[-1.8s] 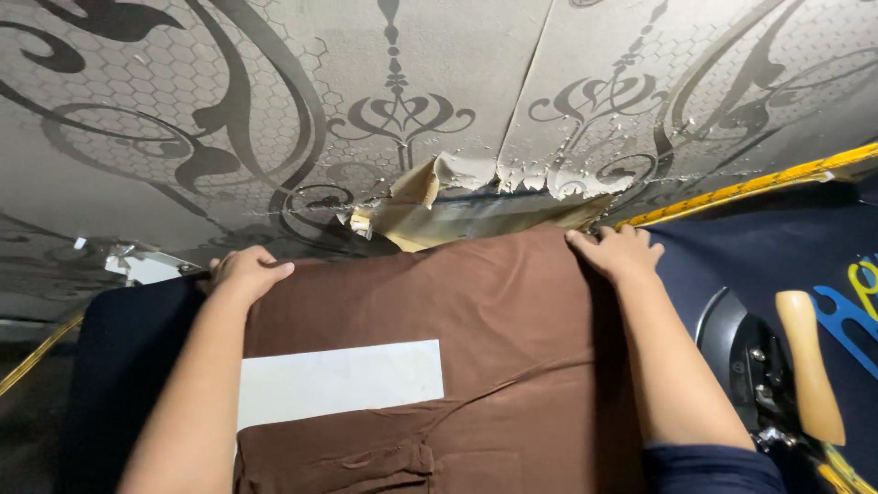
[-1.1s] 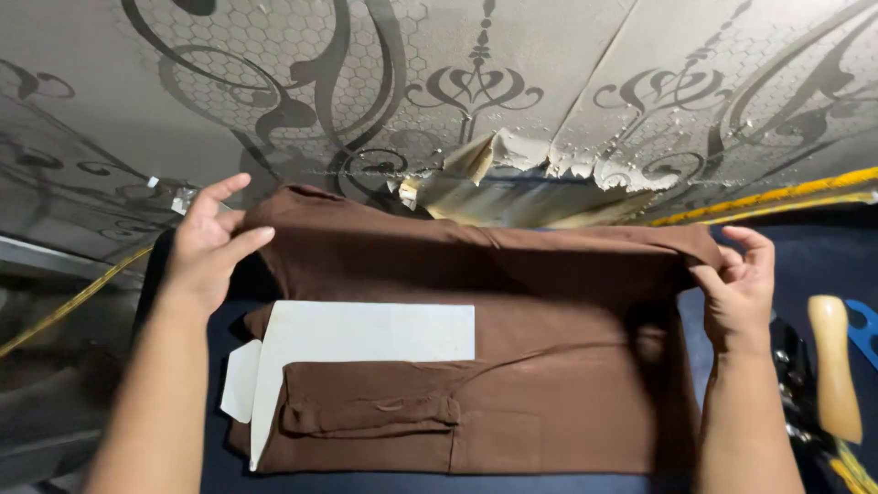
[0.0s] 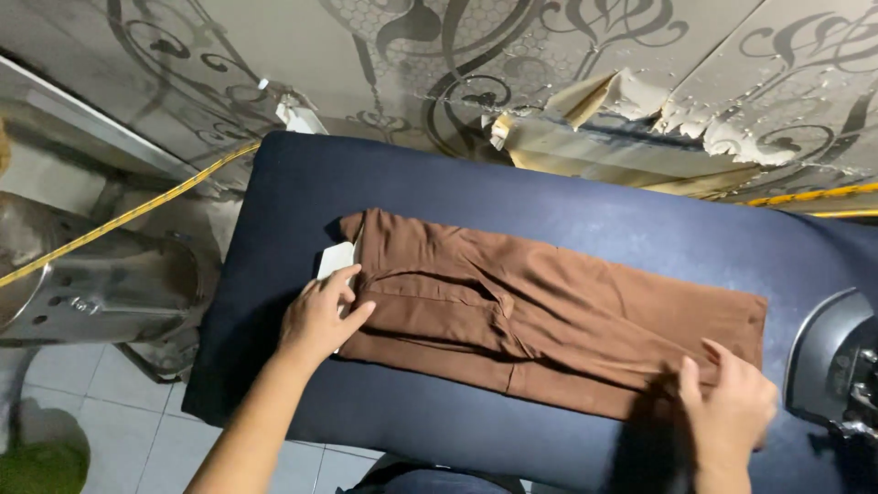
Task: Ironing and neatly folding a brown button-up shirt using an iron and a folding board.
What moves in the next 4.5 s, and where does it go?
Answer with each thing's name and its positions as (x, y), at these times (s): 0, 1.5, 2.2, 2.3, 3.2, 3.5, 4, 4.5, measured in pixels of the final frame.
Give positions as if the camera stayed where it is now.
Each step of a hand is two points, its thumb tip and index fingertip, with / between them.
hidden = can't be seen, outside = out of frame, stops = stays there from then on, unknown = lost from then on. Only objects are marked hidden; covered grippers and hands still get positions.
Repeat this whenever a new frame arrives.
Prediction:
brown button-up shirt: (542, 318) (526, 312) (547, 309) (547, 309) (547, 309) (547, 309) (561, 319) (554, 317)
steam iron with wooden handle: (840, 368) hidden (474, 304) (466, 302) (815, 368) outside outside outside
left hand: (373, 312)/(362, 268) (363, 292)/(368, 289) (331, 280)/(329, 268) (328, 272)/(316, 256) (473, 300)/(457, 254) (570, 366)/(587, 327) (566, 381)/(588, 363) (562, 379)/(582, 365)

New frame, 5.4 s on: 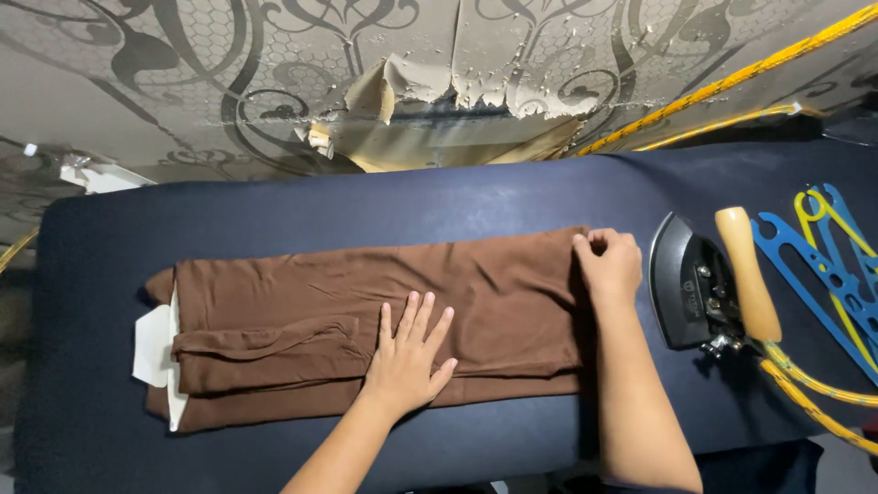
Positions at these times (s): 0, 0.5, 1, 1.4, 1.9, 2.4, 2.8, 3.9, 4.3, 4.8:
brown button-up shirt: (384, 329) (387, 337) (387, 337) (387, 337) (387, 337) (387, 337) (386, 329) (305, 330) (270, 327) (265, 333)
steam iron with wooden handle: (702, 285) (702, 285) (701, 282) (430, 322) (541, 307) (691, 304) (695, 288) stops
white folding board: (156, 349) (156, 349) (156, 349) (156, 349) (156, 349) (156, 349) (172, 350) (207, 355) stops
left hand: (453, 363)/(447, 310) (450, 342)/(434, 294) (230, 340)/(193, 305) (227, 319)/(210, 282) (228, 318)/(215, 282) (143, 317)/(120, 298) (168, 343)/(157, 347) (206, 320)/(226, 310) (200, 326)/(174, 296) (198, 319)/(207, 313)
right hand: (578, 237)/(591, 240) (532, 290)/(552, 269) (705, 252)/(709, 262) (434, 321)/(444, 288) (550, 298)/(587, 298) (699, 294)/(746, 296) (570, 306)/(604, 319) (222, 405)/(221, 330) (359, 347)/(363, 320) (388, 334)/(398, 311)

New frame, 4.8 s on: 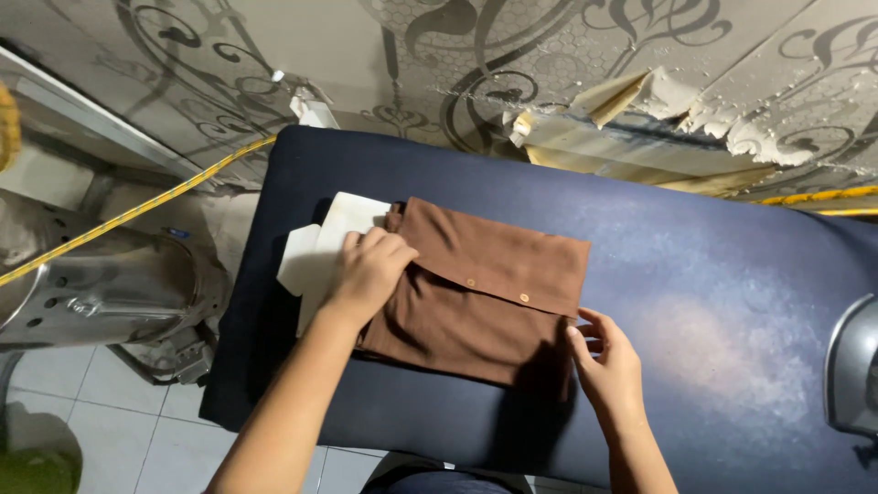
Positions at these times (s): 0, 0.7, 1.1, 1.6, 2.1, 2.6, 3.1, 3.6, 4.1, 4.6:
brown button-up shirt: (477, 295) (466, 304) (547, 324) (781, 365) (787, 301) (650, 340) (635, 340) (675, 355) (628, 338) (623, 349)
steam iron with wooden handle: (856, 370) (856, 370) (856, 370) (856, 370) (856, 370) (856, 370) (856, 370) (856, 370) (856, 370) (875, 398)
left hand: (402, 260)/(408, 256) (345, 283)/(330, 247) (352, 281)/(334, 245) (611, 303)/(640, 322) (625, 245)/(706, 261) (560, 388)/(537, 359) (525, 403)/(513, 399) (636, 263)/(638, 241) (639, 199)/(628, 180) (632, 316)/(636, 307)
right hand: (570, 329)/(579, 310) (545, 320)/(552, 323) (639, 332)/(616, 318) (791, 356)/(788, 341) (754, 427)/(713, 384) (683, 451)/(698, 456) (686, 474)/(692, 479) (821, 324)/(823, 309) (759, 259)/(759, 269) outside

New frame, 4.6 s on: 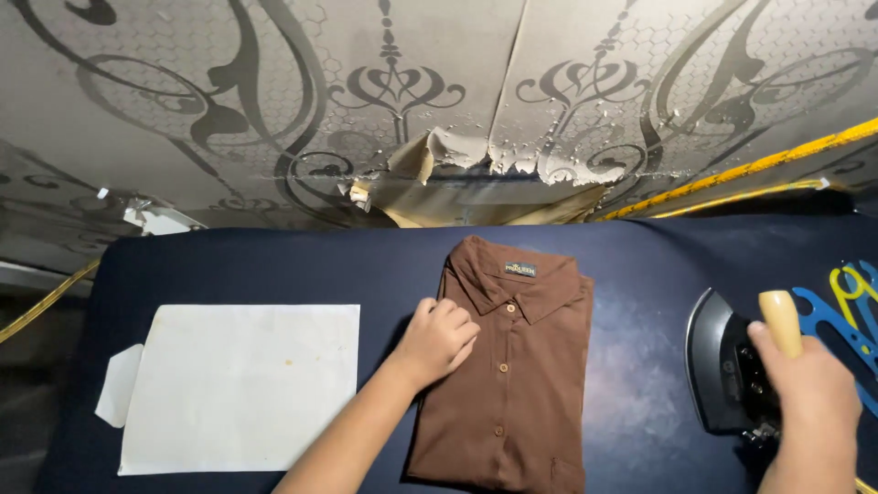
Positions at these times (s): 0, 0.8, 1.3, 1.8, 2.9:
steam iron with wooden handle: (741, 366) (468, 231) (476, 238) (561, 318) (653, 318)
left hand: (471, 338)/(471, 328) (419, 459)/(413, 430) (417, 462)/(411, 438) (414, 452)/(407, 431) (434, 376)/(410, 360)
right hand: (756, 328)/(793, 352) (483, 210)/(510, 215) (478, 214)/(500, 216) (584, 311)/(588, 301) (659, 315)/(698, 302)

